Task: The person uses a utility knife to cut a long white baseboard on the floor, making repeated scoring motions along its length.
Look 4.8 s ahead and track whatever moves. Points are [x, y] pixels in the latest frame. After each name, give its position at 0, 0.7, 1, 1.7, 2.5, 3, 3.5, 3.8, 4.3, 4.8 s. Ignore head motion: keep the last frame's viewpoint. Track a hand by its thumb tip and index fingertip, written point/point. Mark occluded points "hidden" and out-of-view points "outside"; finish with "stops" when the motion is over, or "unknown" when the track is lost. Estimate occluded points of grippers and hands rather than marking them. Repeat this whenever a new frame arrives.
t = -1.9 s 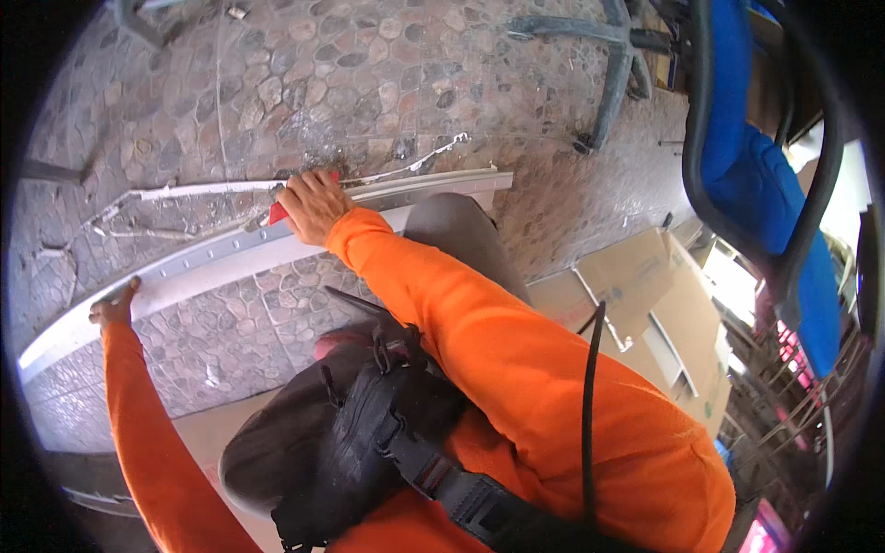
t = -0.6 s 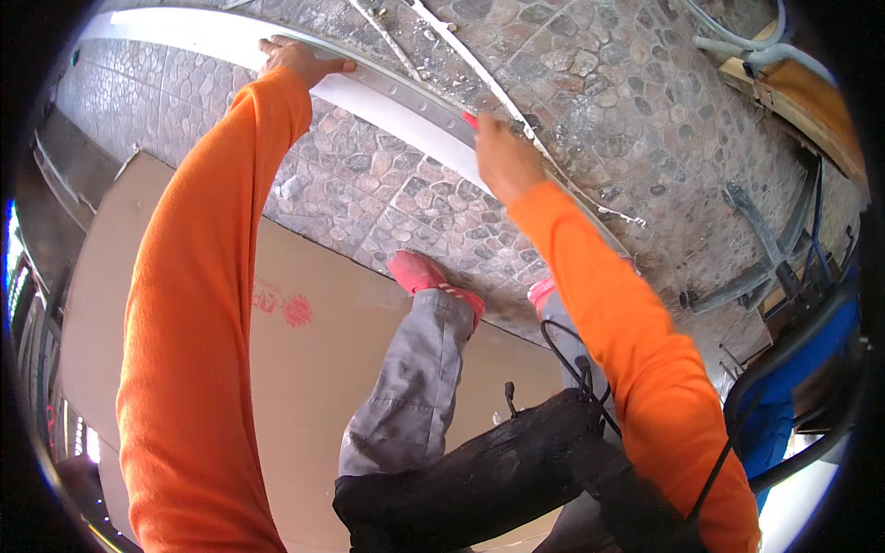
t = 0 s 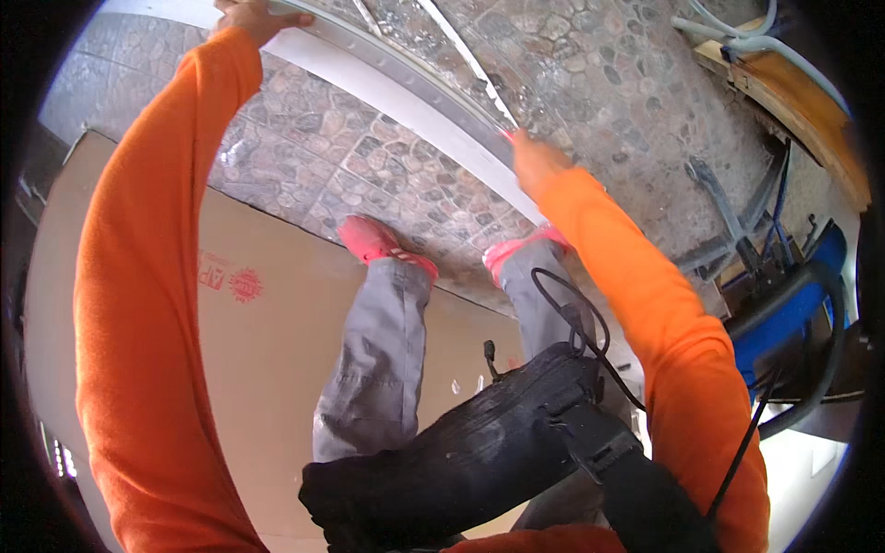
red utility knife: [509, 135] [437, 63] [407, 43] [515, 126] [572, 192] [415, 47] [492, 119] [407, 40] [459, 79] [420, 49]
left hand: [309, 25]/[254, 2] [402, 69]/[316, 16] [402, 61]/[310, 23] [421, 82]/[349, 24] [435, 82]/[352, 23] [420, 74]/[342, 27] [421, 93]/[330, 38] [422, 62]/[340, 28] [437, 88]/[346, 30] [428, 48]/[359, 32]
right hand: [528, 159]/[528, 145] [452, 78]/[455, 72] [420, 54]/[424, 46] [531, 143]/[531, 134] [579, 208]/[581, 197] [429, 51]/[435, 52] [509, 132]/[510, 123] [420, 46]/[425, 42] [473, 96]/[475, 89] [432, 67]/[440, 53]

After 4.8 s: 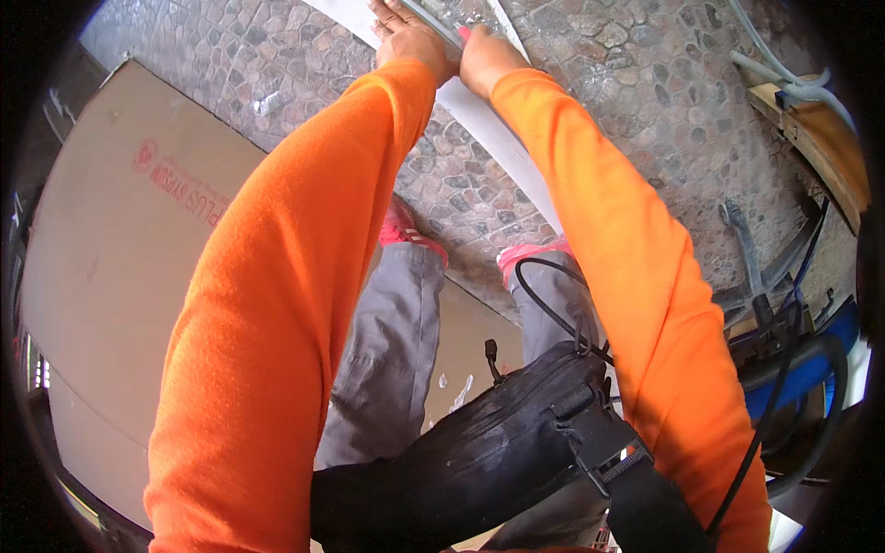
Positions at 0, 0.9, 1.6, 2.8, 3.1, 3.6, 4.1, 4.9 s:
red utility knife: [463, 33] [485, 51] [538, 123] [548, 122] [538, 122] [538, 114] [550, 147] [488, 68]
left hand: [471, 33]/[404, 8] [490, 60]/[425, 16] [474, 75]/[390, 0] [465, 70]/[436, 30] [464, 75]/[430, 28] [460, 77]/[420, 23] [453, 59]/[408, 12] [456, 61]/[408, 22]
right hand: [472, 53]/[483, 40] [501, 66]/[507, 58] [550, 143]/[554, 135] [564, 147]/[565, 138] [555, 149]/[554, 136] [553, 138]/[556, 127] [560, 162]/[560, 146] [501, 89]/[501, 75]

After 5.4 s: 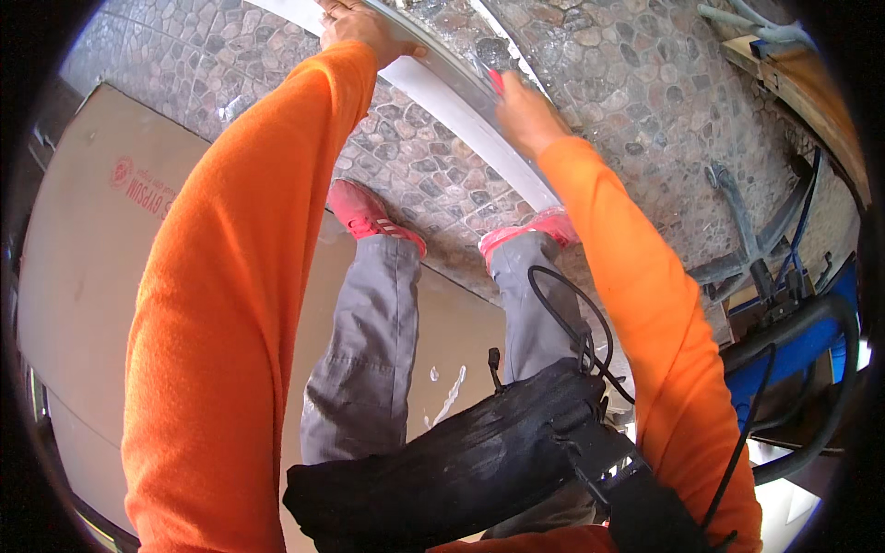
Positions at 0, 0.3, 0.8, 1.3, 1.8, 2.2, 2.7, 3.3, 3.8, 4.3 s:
red utility knife: [496, 82] [411, 21] [499, 89] [422, 21] [485, 55] [528, 152] [518, 155] [527, 216] [527, 143] [523, 119]
left hand: [417, 46]/[371, 7] [426, 29]/outside [418, 51]/[374, 11] [429, 38]/outside [419, 47]/outside [421, 56]/[372, 9] [444, 80]/[374, 16] [461, 86]/[386, 27] [465, 87]/[398, 29] [471, 93]/[390, 24]
right hand: [501, 96]/[506, 85] [437, 43]/[441, 33] [511, 108]/[516, 94] [439, 32]/[449, 32] [491, 78]/[500, 67] [522, 161]/[533, 147] [516, 165]/[520, 156] [526, 231]/[534, 223] [536, 162]/[540, 155] [535, 140]/[534, 127]

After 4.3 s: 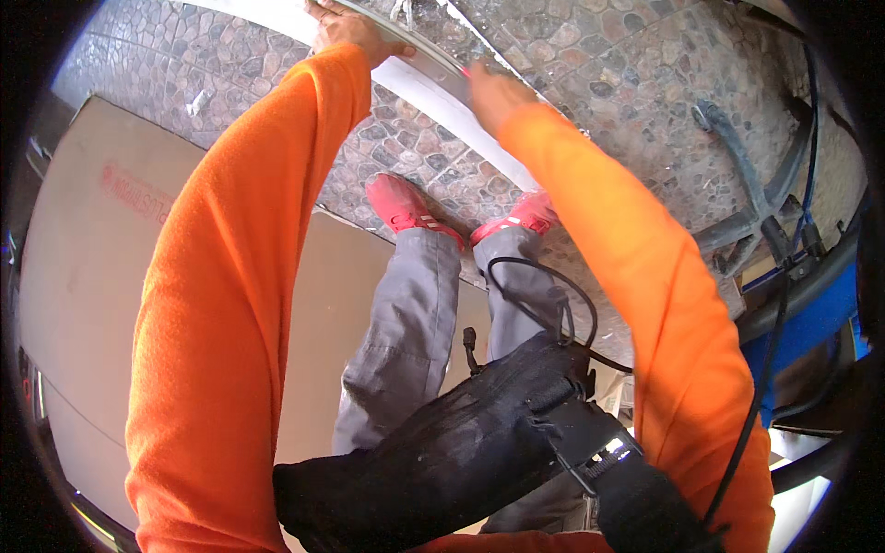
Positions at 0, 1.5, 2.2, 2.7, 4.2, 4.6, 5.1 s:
red utility knife: [466, 72] [523, 127] [626, 260] [448, 64] [591, 184] [405, 29] [588, 198]
left hand: [407, 53]/[319, 3] [408, 50]/[322, 3] [400, 48]/[323, 9] [405, 51]/[362, 17] [393, 41]/[352, 13] [411, 42]/[318, 1] [413, 53]/[324, 2]
right hand: [481, 90]/[482, 79] [545, 152]/[547, 140] [619, 251]/[623, 251] [481, 86]/[481, 73] [591, 196]/[600, 180] [419, 45]/[427, 32] [590, 205]/[595, 194]

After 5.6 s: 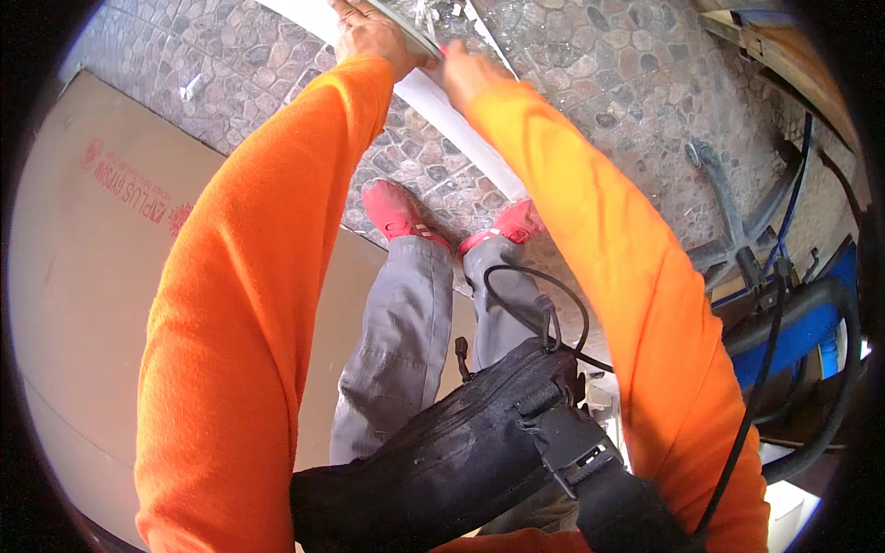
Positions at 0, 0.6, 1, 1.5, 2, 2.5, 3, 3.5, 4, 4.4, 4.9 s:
red utility knife: [444, 50] [498, 133] [425, 50] [562, 195] [430, 40] [495, 122] [462, 84] [480, 78] [515, 142] [432, 40] [415, 38]
thin white offcut strip: hidden hidden hidden hidden hidden hidden hidden [535, 51] [562, 55] stops
left hand: [427, 56]/[380, 22] [414, 71]/[380, 33] [419, 60]/[360, 12] [412, 63]/outside [427, 64]/[355, 7] [413, 73]/[338, 7] [422, 66]/[334, 5] [414, 69]/[333, 6] [423, 68]/[340, 4] [425, 58]/[335, 2] [421, 45]/[372, 12]
right hand: [456, 81]/[462, 71] [514, 152]/[521, 142] [445, 73]/[452, 60] [556, 208]/[566, 200] [447, 58]/[452, 51] [509, 144]/[511, 130] [478, 100]/[479, 89] [489, 90]/[489, 78] [529, 155]/[531, 144] [450, 64]/[456, 56] [432, 61]/[440, 53]

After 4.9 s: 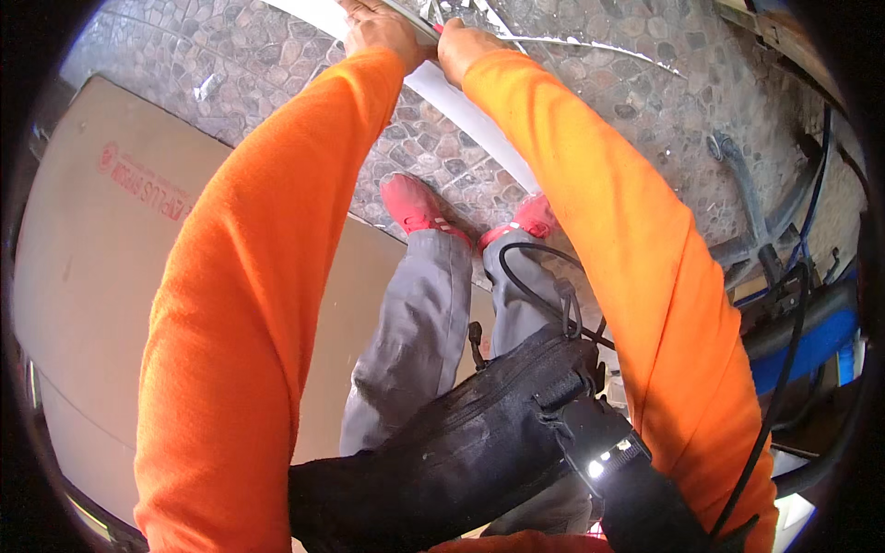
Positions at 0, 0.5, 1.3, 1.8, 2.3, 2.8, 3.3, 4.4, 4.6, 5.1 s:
red utility knife: [438, 29] [451, 36] [525, 111] [574, 181] [589, 201] [547, 151] [600, 217] [636, 250] [599, 199] [626, 249]
left hand: [445, 36]/[394, 3] [447, 52]/outside [441, 58]/outside [431, 56]/outside [435, 54]/outside [432, 54]/outside [426, 54]/outside [439, 48]/outside [424, 51]/outside [438, 52]/outside
right hand: [456, 52]/[465, 44] [471, 67]/[478, 58] [537, 132]/[540, 117] [577, 195]/[581, 185] [598, 215]/[600, 209] [567, 174]/[570, 167] [604, 228]/[606, 218] [638, 259]/[641, 252] [604, 215]/[608, 207] [621, 246]/[623, 236]

